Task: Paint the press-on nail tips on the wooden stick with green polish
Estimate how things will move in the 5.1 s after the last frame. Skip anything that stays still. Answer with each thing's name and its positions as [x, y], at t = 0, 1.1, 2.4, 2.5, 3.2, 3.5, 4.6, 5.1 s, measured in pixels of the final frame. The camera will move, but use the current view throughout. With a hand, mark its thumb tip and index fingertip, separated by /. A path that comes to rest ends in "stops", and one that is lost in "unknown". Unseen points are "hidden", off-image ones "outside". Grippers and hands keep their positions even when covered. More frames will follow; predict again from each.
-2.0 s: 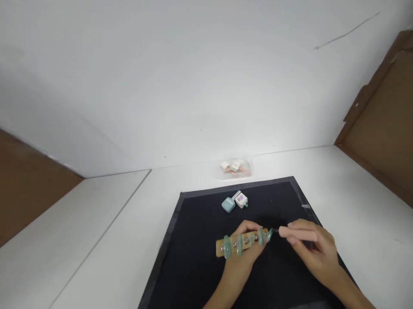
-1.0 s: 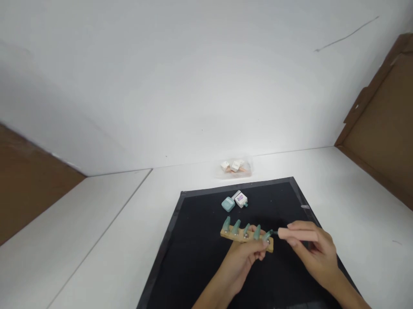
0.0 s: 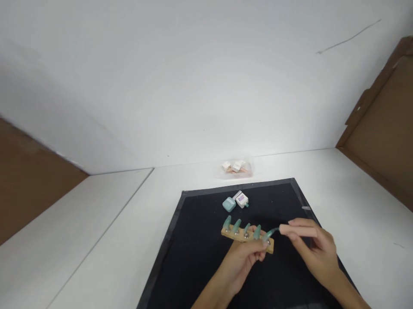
nail polish brush with pink handle: [296, 231] [299, 234] [301, 235] [299, 235] [298, 238] [298, 240] [289, 220] [291, 221]
left hand: [272, 241]/[264, 235] [273, 241]/[262, 236] [274, 242]/[263, 236] [274, 242]/[263, 236] [274, 242]/[264, 235] [274, 243]/[263, 235] [271, 244]/[262, 235] [267, 246]/[255, 237]
right hand: [290, 231]/[286, 233] [292, 232]/[289, 238] [294, 233]/[292, 242] [292, 233]/[291, 240] [293, 234]/[290, 241] [293, 236]/[288, 243] [280, 233]/[276, 222] [279, 239]/[278, 229]

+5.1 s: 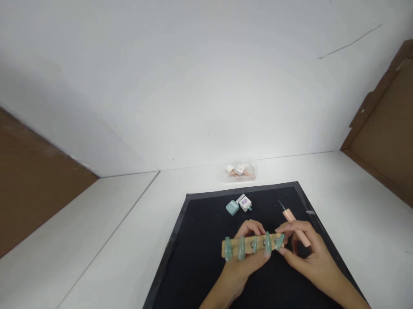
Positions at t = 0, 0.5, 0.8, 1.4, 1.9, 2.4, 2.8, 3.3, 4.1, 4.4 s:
wooden stick with green press-on nail tips: [254, 245] [254, 251] [259, 258] [270, 263] [270, 266] [271, 266] [271, 264] [272, 263] [271, 259] [271, 258]
nail polish brush with pink handle: [295, 226] [295, 223] [324, 226] [305, 251] [307, 240] [304, 239] [301, 247] [300, 248] [309, 239] [304, 245]
left hand: [272, 250]/[259, 241] [260, 247]/[254, 252] [270, 254]/[265, 262] [280, 268]/[276, 265] [281, 275]/[277, 268] [279, 271]/[279, 268] [280, 268]/[280, 268] [278, 267]/[281, 267] [282, 260]/[270, 260] [277, 256]/[269, 256]
right hand: [283, 244]/[282, 234] [284, 249]/[285, 228] [323, 232]/[310, 228] [310, 261]/[296, 261] [310, 246]/[299, 251] [304, 243]/[298, 249] [302, 249]/[298, 257] [298, 249]/[297, 259] [310, 241]/[300, 245] [307, 250]/[292, 243]

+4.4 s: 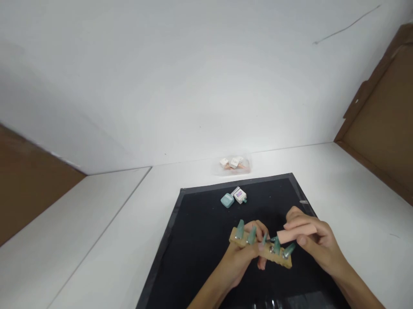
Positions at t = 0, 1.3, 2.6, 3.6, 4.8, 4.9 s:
nail polish brush with pink handle: [295, 233] [298, 222] [296, 225] [301, 228] [295, 235] [295, 228]
left hand: [268, 244]/[260, 245] [266, 250]/[260, 247] [267, 252]/[274, 251] [271, 252]/[276, 251] [271, 255]/[276, 254] [271, 255]/[276, 254]
right hand: [297, 238]/[282, 231] [300, 217]/[294, 230] [296, 217]/[292, 232] [305, 226]/[297, 238] [297, 229]/[292, 244] [296, 223]/[291, 239]

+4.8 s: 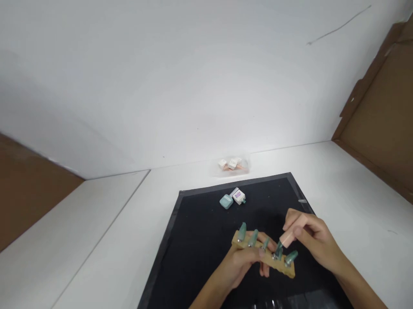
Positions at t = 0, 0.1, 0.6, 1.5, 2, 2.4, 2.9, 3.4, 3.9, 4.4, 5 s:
nail polish brush with pink handle: [292, 233] [293, 226] [293, 228] [297, 227] [297, 222] [295, 227] stops
right hand: [294, 226]/[290, 242] [293, 221]/[289, 237] [289, 221]/[287, 237] [298, 220]/[288, 232] [297, 214]/[291, 230] [297, 218]/[291, 234] [301, 221]/[290, 233] stops

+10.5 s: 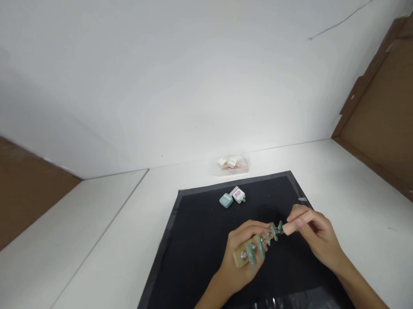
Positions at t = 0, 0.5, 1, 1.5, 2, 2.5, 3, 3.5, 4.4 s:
wooden stick with green press-on nail tips: [257, 245] [258, 246] [261, 246] [258, 246] [259, 246] [256, 246] [259, 246] [267, 258] [255, 277]
nail polish brush with pink handle: [297, 223] [296, 224] [295, 226] [297, 226] [295, 228] [296, 227] [299, 224] [284, 208] [247, 208]
left hand: [268, 243]/[272, 240] [269, 249]/[270, 244] [270, 250]/[271, 247] [266, 248]/[268, 245] [268, 248]/[270, 244] [265, 249]/[268, 245] [268, 250]/[269, 246] [280, 268]/[277, 260] [271, 299]/[263, 280]
right hand: [295, 219]/[293, 235] [298, 218]/[291, 231] [296, 220]/[290, 234] [301, 220]/[291, 230] [297, 222]/[291, 236] [300, 221]/[290, 232] [305, 215]/[293, 224] [282, 206]/[277, 205] [245, 206]/[241, 210]

